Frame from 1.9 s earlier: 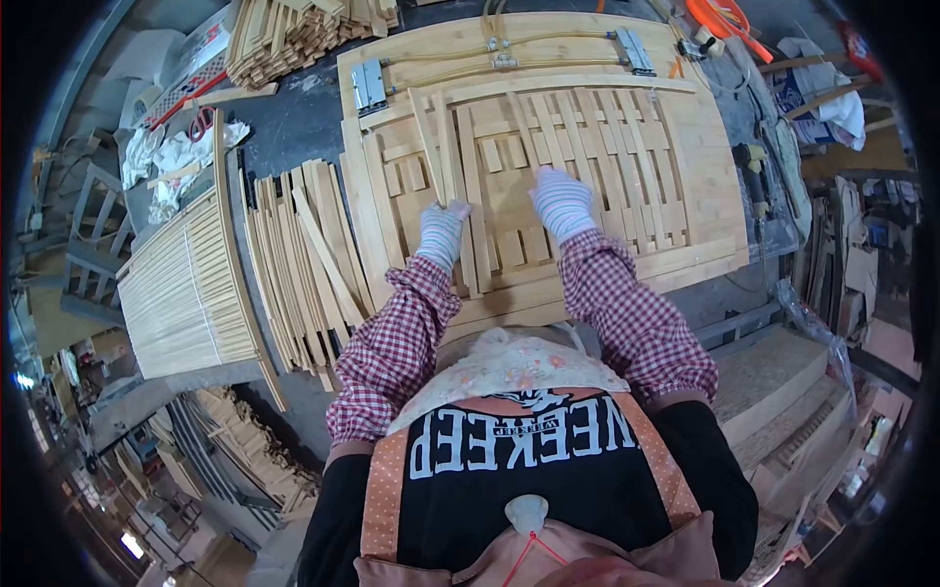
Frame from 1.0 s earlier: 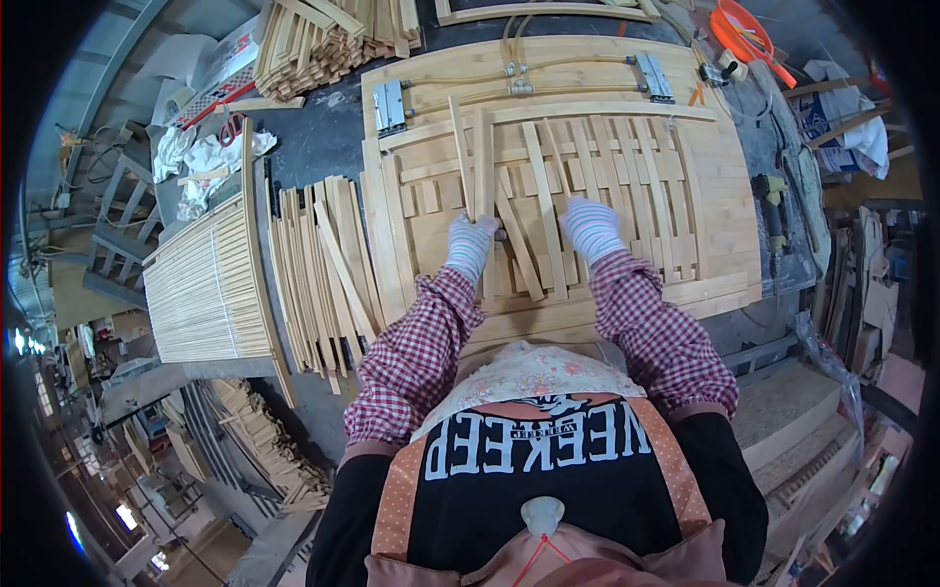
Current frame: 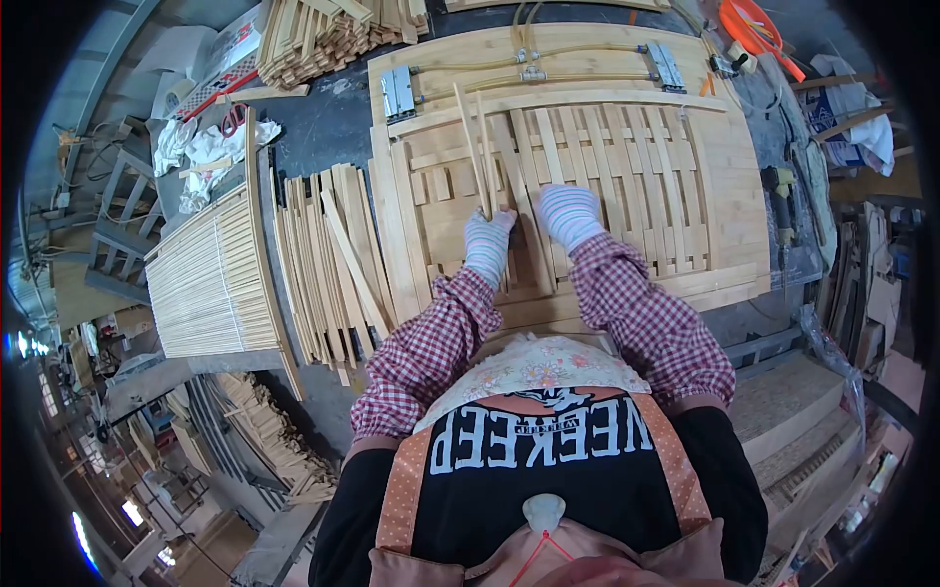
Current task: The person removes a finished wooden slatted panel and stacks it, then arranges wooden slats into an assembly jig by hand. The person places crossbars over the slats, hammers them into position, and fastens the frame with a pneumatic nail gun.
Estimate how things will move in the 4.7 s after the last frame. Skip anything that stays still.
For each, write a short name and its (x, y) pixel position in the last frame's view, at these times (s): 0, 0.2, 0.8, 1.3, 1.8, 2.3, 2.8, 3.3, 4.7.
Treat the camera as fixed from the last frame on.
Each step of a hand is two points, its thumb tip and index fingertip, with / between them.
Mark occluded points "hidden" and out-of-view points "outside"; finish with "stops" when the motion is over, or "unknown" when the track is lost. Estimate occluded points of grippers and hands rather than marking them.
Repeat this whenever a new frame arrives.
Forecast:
bamboo slat: (558, 191) (540, 195) stops
bamboo slat: (492, 183) (475, 198) (469, 204) (482, 208) stops
bamboo slat: (486, 183) (469, 196) (455, 201) (456, 203) (463, 214) stops
bamboo slat: (482, 181) (464, 194) (449, 202) (453, 200) (457, 210) (446, 213) (435, 223) stops
left hand: (502, 215)/(494, 210) (485, 215)/(473, 210) (467, 222)/(444, 218) (462, 222)/(456, 217) (454, 230)/(447, 233) (449, 234)/(444, 235) (434, 237)/(427, 244) (436, 225)/(428, 234) (435, 237)/(428, 234)
right hand: (540, 205)/(549, 209) (513, 212)/(525, 213) (507, 209)/(525, 213) (499, 216)/(517, 222) (484, 224)/(501, 226) (480, 222)/(498, 225) (470, 225)/(477, 229) (465, 222)/(475, 222) (466, 217)/(482, 221)

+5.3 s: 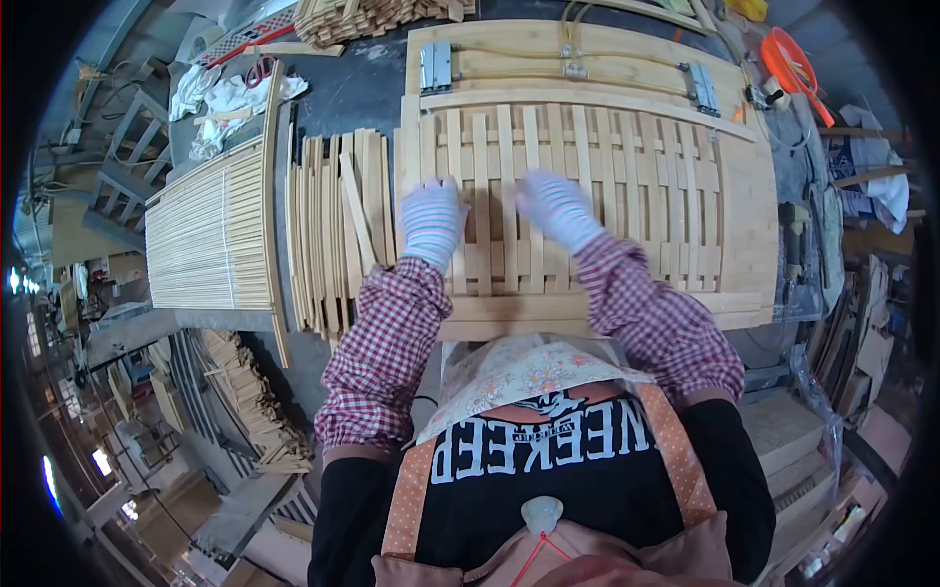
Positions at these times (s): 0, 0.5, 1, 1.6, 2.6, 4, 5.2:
wooden crossbar frame: outside outside outside outside (651, 199) (647, 191) (636, 200)
claw hammer: hidden hidden (817, 242) (817, 242) (817, 242) hidden (813, 223)
left hand: (463, 200)/(452, 189) (509, 122)/(492, 99) (556, 30)/outside outside (568, 211)/(568, 192) (639, 178)/(622, 191) (630, 184)/(613, 195)
right hand: (522, 191)/(536, 191) (645, 124)/(652, 103) (656, 147)/(658, 123) (676, 164)/(674, 151) (697, 225)/(704, 198) (797, 124)/(797, 113) (818, 219)/(823, 208)

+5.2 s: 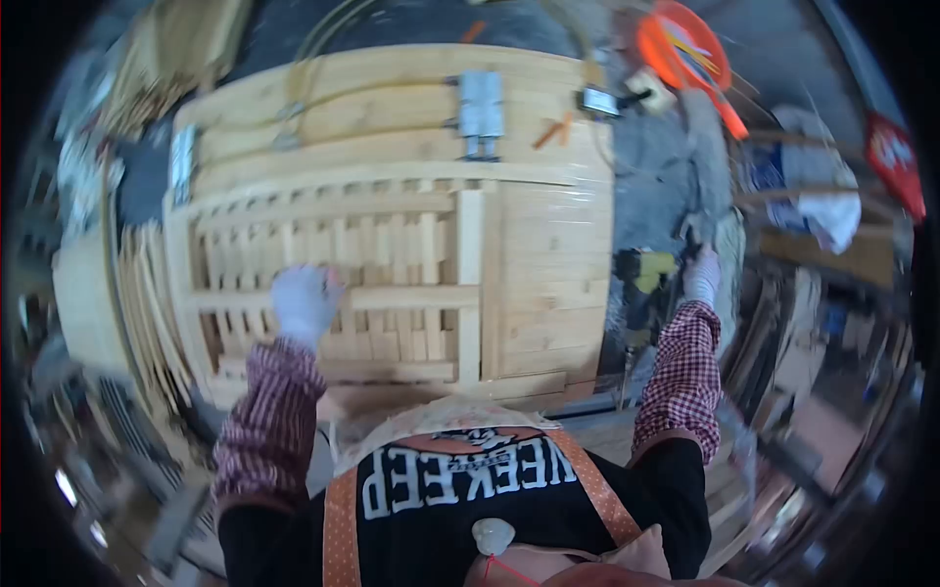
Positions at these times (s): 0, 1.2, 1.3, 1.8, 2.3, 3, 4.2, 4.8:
wooden crossbar frame: (331, 298) (301, 305) (301, 307) (292, 309) outside outside stops
claw hammer: (693, 261) (547, 96) (502, 97) (451, 148) (590, 269) (537, 292) hidden hidden
olive pneumatic nail gun: (643, 286) (643, 286) (643, 286) (643, 286) (643, 286) (643, 286) (643, 286) (631, 375)
left hand: (331, 275)/(320, 286) (339, 287)/(327, 296) (337, 284)/(327, 297) (298, 309)/(289, 293) outside (310, 343)/(287, 312) (255, 430)/(228, 423) (374, 434)/(345, 403)
right hand: (697, 261)/(708, 246) (512, 134)/(529, 136) (462, 128)/(484, 135) (430, 143)/(444, 155) (593, 245)/(581, 262) (534, 286)/(526, 308) (679, 339)/(693, 315) (520, 345)/(526, 320)

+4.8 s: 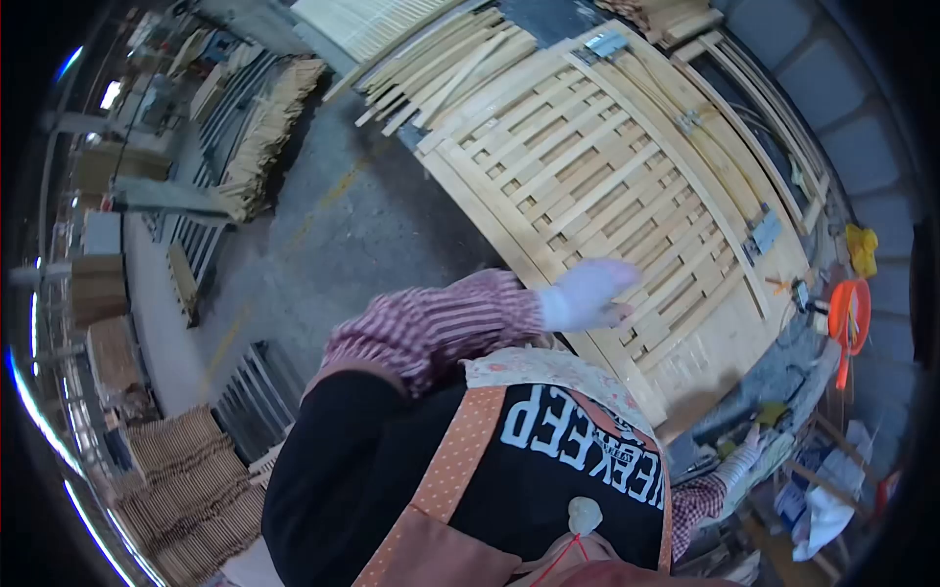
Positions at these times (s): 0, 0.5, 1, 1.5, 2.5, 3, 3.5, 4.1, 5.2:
olive pneumatic nail gun: (752, 429) (701, 327) (661, 394) (732, 448) (765, 405) (780, 414) (738, 385) (598, 370) (632, 415)
copper-colored nail strip: (778, 283) (778, 283) (778, 283) (777, 283) (790, 391) hidden hidden hidden hidden
left hand: (622, 314)/(635, 276) (607, 324)/(650, 276) (556, 323)/(593, 306) (771, 285)/(768, 277) (792, 386)/(797, 379) (785, 391)/(798, 384) (700, 390)/(747, 382) (549, 387)/(571, 385) (591, 433)/(596, 418)
right hand: (714, 360)/(719, 354) (690, 355)/(693, 340) (652, 414)/(650, 404) (727, 463)/(731, 452) (760, 423)/(766, 407) (765, 427)/(771, 410) (719, 395)/(718, 382) (552, 386)/(580, 366) (618, 421)/(626, 406)

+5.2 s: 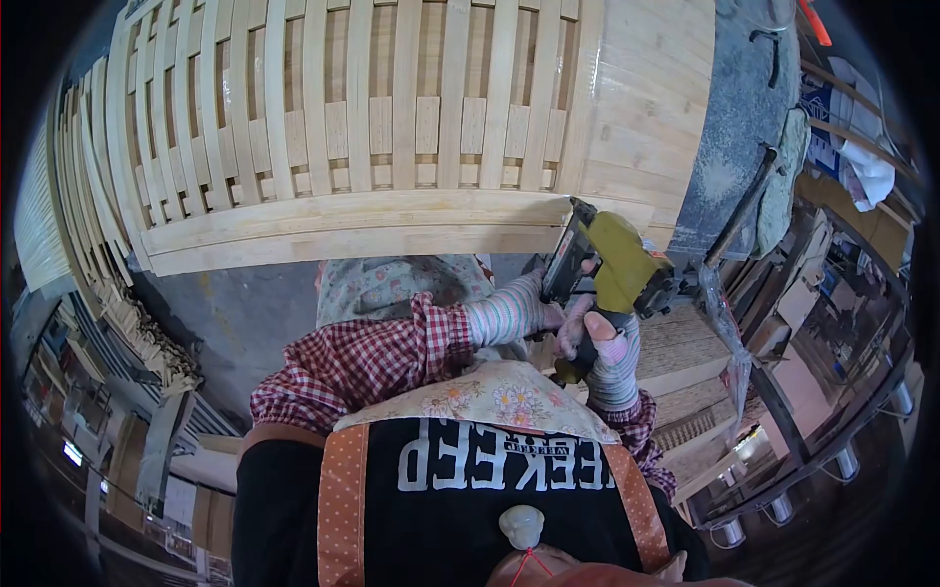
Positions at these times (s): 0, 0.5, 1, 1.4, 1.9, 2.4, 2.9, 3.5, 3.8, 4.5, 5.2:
olive pneumatic nail gun: (602, 264) (604, 267) (574, 261) (550, 258) (516, 257) (450, 259) (409, 253) (335, 255) (290, 257) (238, 245) (173, 245)
left hand: (570, 320)/(563, 282) (556, 318)/(565, 286) (535, 319)/(544, 274) (526, 304)/(536, 271) (495, 311)/(499, 273) (434, 317)/(448, 264) (407, 315)/(417, 264) (348, 324)/(361, 275) (309, 324)/(321, 276) (278, 309)/(288, 268) (220, 305)/(228, 266)
right hand: (589, 315)/(584, 271) (576, 326)/(573, 302) (549, 324)/(552, 298) (520, 324)/(516, 308) (476, 337)/(481, 306) (410, 338)/(414, 299) (369, 331)/(375, 292) (279, 337)/(293, 284) (248, 333)/(263, 283) (206, 332)/(205, 310) (150, 320)/(163, 308)

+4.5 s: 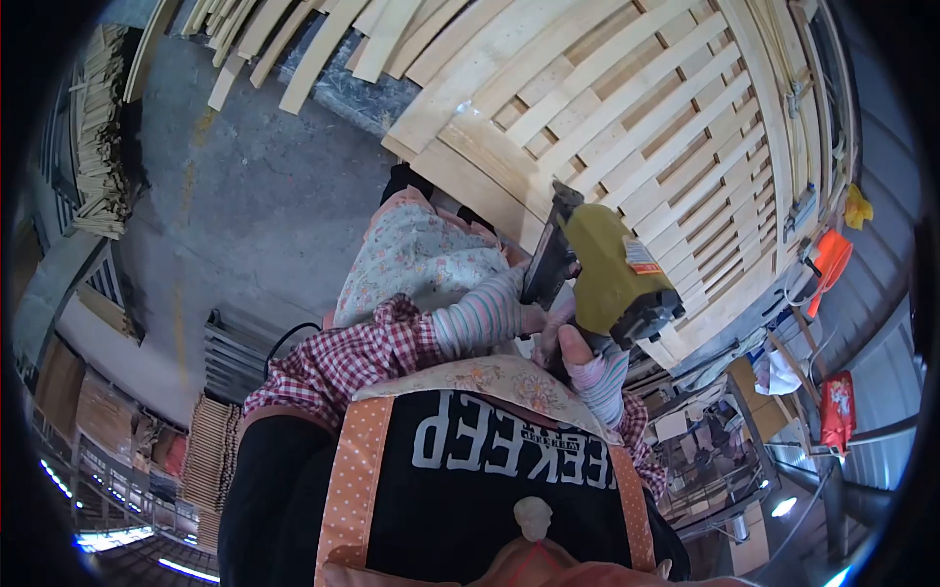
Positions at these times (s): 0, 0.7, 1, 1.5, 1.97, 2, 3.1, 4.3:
olive pneumatic nail gun: (599, 270) (580, 224) (560, 202) (640, 222) (770, 317) (775, 313) (785, 284) (791, 262)
left hand: (535, 315)/(546, 280) (517, 289)/(526, 249) (507, 279)/(512, 242) (576, 283)/(581, 239) (735, 334)/(719, 318) (738, 330)/(721, 314) (752, 306)/(736, 289) (756, 289)/(735, 267)
right hand: (552, 333)/(552, 307) (528, 290)/(526, 276) (505, 273)/(505, 258) (614, 292)/(608, 238) (777, 329)/(770, 317) (782, 327)/(774, 315) (794, 302)/(785, 301) (800, 284)/(790, 276)

